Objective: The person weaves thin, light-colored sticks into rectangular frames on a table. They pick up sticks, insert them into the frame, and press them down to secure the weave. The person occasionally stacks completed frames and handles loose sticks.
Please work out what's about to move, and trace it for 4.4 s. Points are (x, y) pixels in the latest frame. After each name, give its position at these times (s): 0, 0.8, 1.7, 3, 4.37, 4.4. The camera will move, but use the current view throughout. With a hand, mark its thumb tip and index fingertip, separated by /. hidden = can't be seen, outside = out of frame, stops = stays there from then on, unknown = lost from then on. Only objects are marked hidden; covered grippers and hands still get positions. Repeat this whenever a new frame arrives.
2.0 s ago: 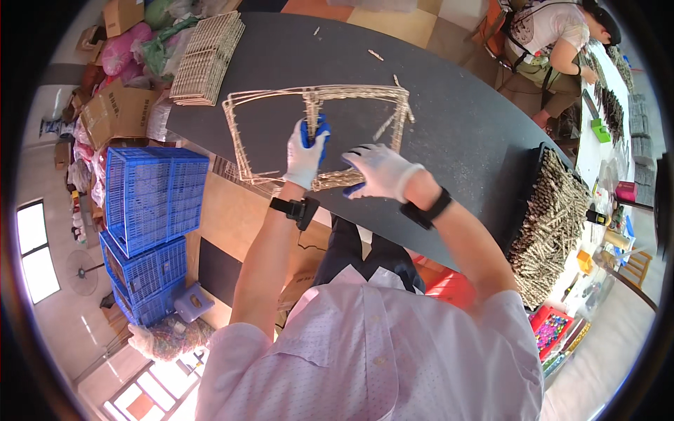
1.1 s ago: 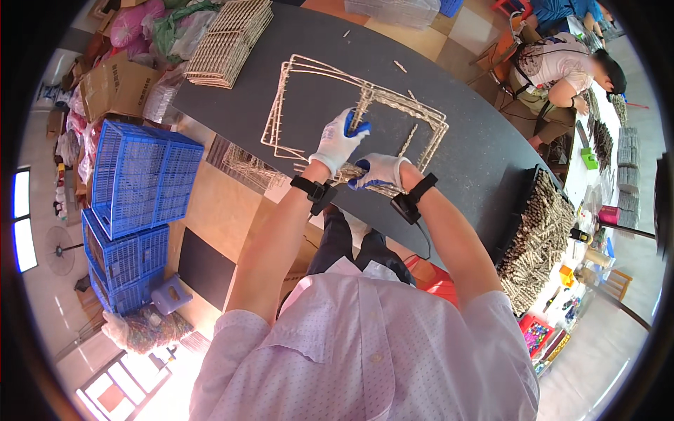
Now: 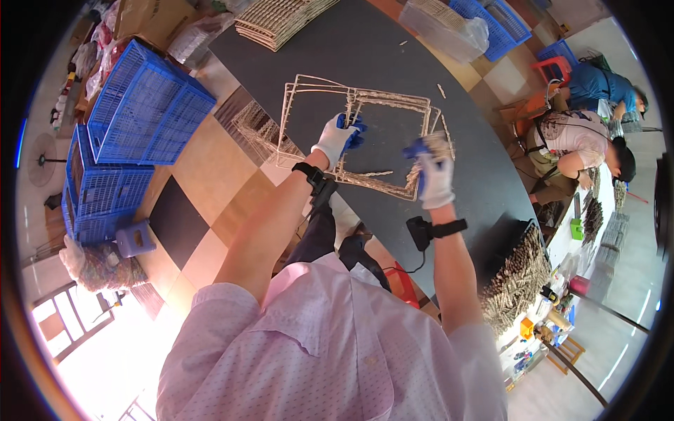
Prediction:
bunch of empty beige rectangular frames: (350, 131) (318, 117) (374, 118) (341, 120) (305, 134) (305, 134)
small bundle of beige sticks: (432, 147) (397, 183) (411, 185) stops
left hand: (358, 127)/(360, 119) (331, 115)/(330, 103) (380, 126)/(386, 110) (354, 116)/(351, 107) (317, 130)/(315, 123) (317, 131)/(316, 123)
right hand: (421, 153)/(426, 144) (403, 182)/(411, 165) (390, 144)/(387, 146) (362, 161)/(367, 149) (418, 161)/(425, 151) (414, 168)/(422, 157)

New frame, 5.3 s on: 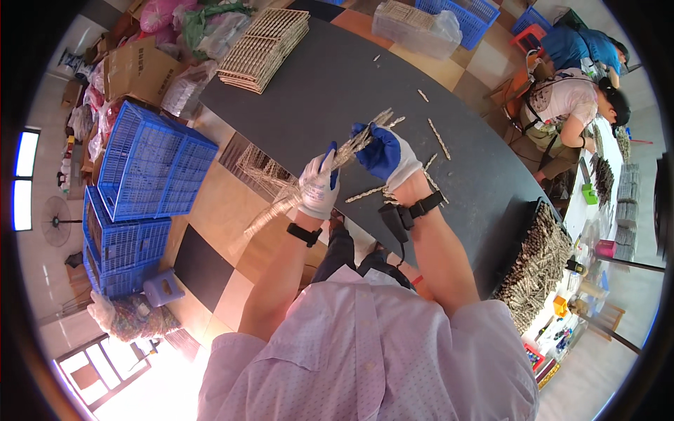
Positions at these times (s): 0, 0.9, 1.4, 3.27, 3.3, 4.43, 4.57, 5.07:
bunch of empty beige rectangular frames: (329, 168) (335, 154) (322, 157) (251, 180) (248, 183) (282, 171) stops
few thin beige sticks: hidden (359, 124) (347, 131) (252, 195) (250, 196) (315, 168) (308, 176) (314, 183)
left hand: (335, 169)/(332, 148) (344, 159)/(332, 139) (322, 154)/(320, 132) (255, 180)/(257, 173) (253, 182)/(254, 176) (293, 174)/(280, 162) (289, 173)/(280, 162) (291, 164)/(287, 155)
right hand: (376, 126)/(361, 125) (372, 114)/(363, 109) (355, 115)/(344, 116) (251, 193)/(253, 197) (248, 195)/(250, 198) (314, 177)/(331, 179) (317, 177)/(329, 181) (323, 179)/(337, 182)

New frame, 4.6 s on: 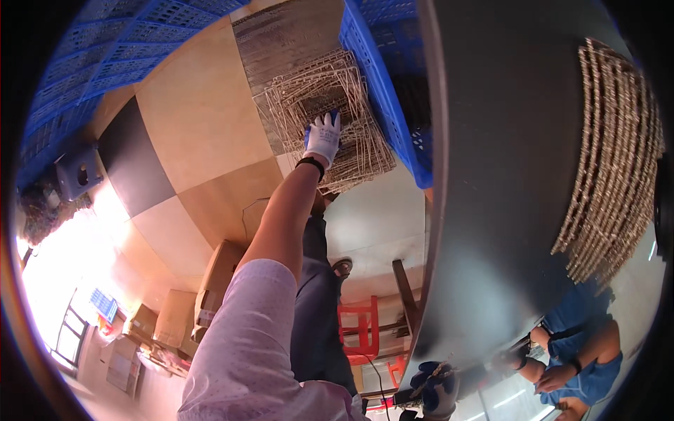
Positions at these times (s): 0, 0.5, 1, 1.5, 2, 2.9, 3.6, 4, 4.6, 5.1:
stack of beige stick-filled frames: (632, 163) (632, 163) (632, 163) (632, 163) (632, 163) (635, 142) (595, 128) (599, 125) (617, 141) (621, 184)
few thin beige sticks: (427, 384) (422, 382) (445, 373) (423, 362) (442, 336) hidden hidden hidden hidden hidden
left hand: (336, 141)/(335, 112) (350, 133)/(354, 111) (315, 175)/(321, 158) (311, 288)/(305, 270) (412, 346)/(420, 332) (519, 180)/(550, 115) (483, 203)/(504, 144) (479, 197)/(496, 143) (499, 181)/(506, 122) (505, 178)/(510, 139)
right hand: (429, 378)/(429, 364) (430, 377)/(432, 364) (440, 378)/(437, 366) (418, 364)/(417, 360) (423, 351)/(421, 347) (651, 242)/(649, 221) (643, 128)/(632, 127) (650, 136)/(640, 136) unknown

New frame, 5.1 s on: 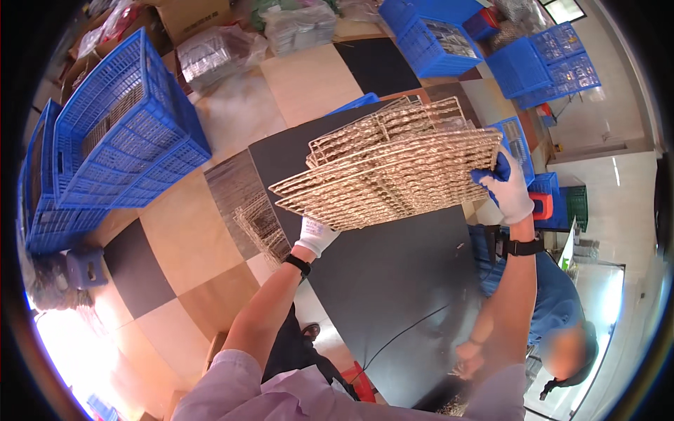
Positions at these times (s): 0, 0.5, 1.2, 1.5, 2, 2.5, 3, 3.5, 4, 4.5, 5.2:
stack of beige stick-filled frames: (390, 181) (392, 247) (384, 344) (385, 346) (409, 351) (399, 348) (397, 361) (402, 359) stops
left hand: (342, 219)/(337, 201) (321, 246)/(311, 222) (342, 309)/(350, 299) (343, 299)/(350, 281) (372, 315)/(379, 296) (361, 305)/(368, 290) (386, 339)/(400, 327) (386, 351)/(400, 340) (387, 347)/(402, 335) (386, 346)/(401, 334) (378, 330)/(368, 307)
right hand: (478, 177)/(480, 147) (476, 262)/(486, 251) (406, 362)/(415, 355) (394, 356)/(401, 350) (400, 368)/(408, 366) (399, 369)/(406, 364) (386, 368)/(386, 365) (417, 359)/(410, 358) (396, 372)/(393, 371) (399, 370)/(397, 370) unknown

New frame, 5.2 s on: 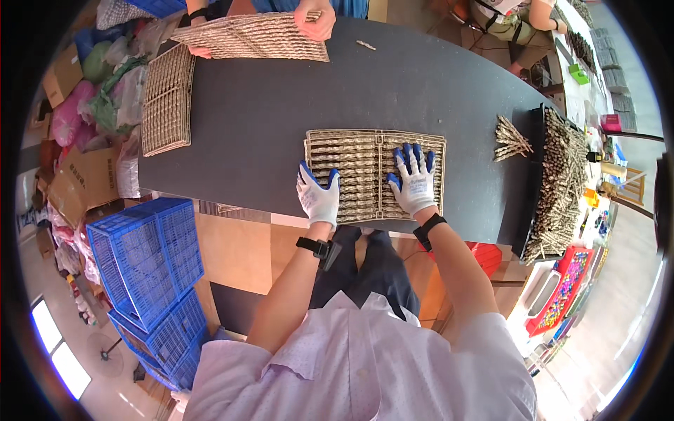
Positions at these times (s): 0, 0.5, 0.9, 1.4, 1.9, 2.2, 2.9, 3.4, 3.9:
stack of beige stick-filled frames: (377, 175) (382, 175) (377, 173) (377, 177) (378, 178) (382, 178) (394, 180) (480, 191) (496, 191)
thick bundle of beige sticks: hidden hidden hidden hidden hidden hidden (404, 161) (381, 151) (382, 147)
left hand: (335, 171)/(298, 163) (341, 176)/(334, 172) (330, 174)/(323, 165) (325, 178)/(319, 168) (329, 179)/(321, 168) (334, 182)/(325, 170) (377, 197)/(359, 189) (464, 232)/(461, 217) (485, 223)/(481, 208)

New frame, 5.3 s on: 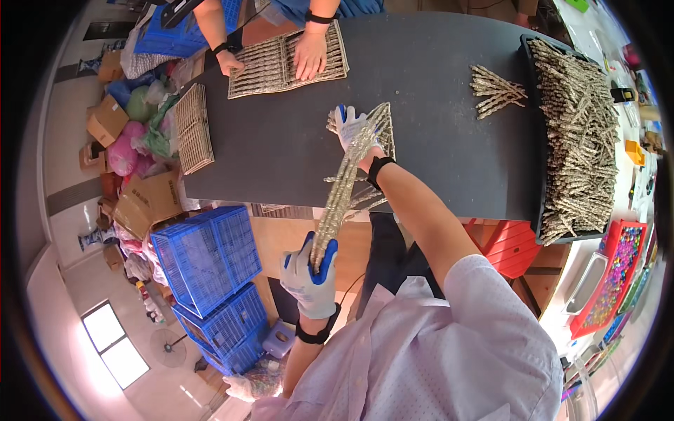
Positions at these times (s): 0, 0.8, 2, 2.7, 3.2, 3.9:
stack of beige stick-filled frames: (354, 163) (343, 152) (362, 153) (361, 151) (357, 163) (367, 164)
thick bundle of beige sticks: (348, 124) hidden hidden (426, 144) (499, 115) (501, 122)
left hand: (332, 247)/(312, 246) (318, 197)/(299, 195) (319, 196)/(305, 193) (306, 191)/(294, 177) (302, 201)/(290, 185) (322, 200)/(310, 185)
right hand: (349, 135)/(344, 109) (344, 149)/(334, 142) (379, 145)/(371, 137) (422, 162)/(417, 125) (498, 136)/(496, 99) (391, 112)/(386, 119)

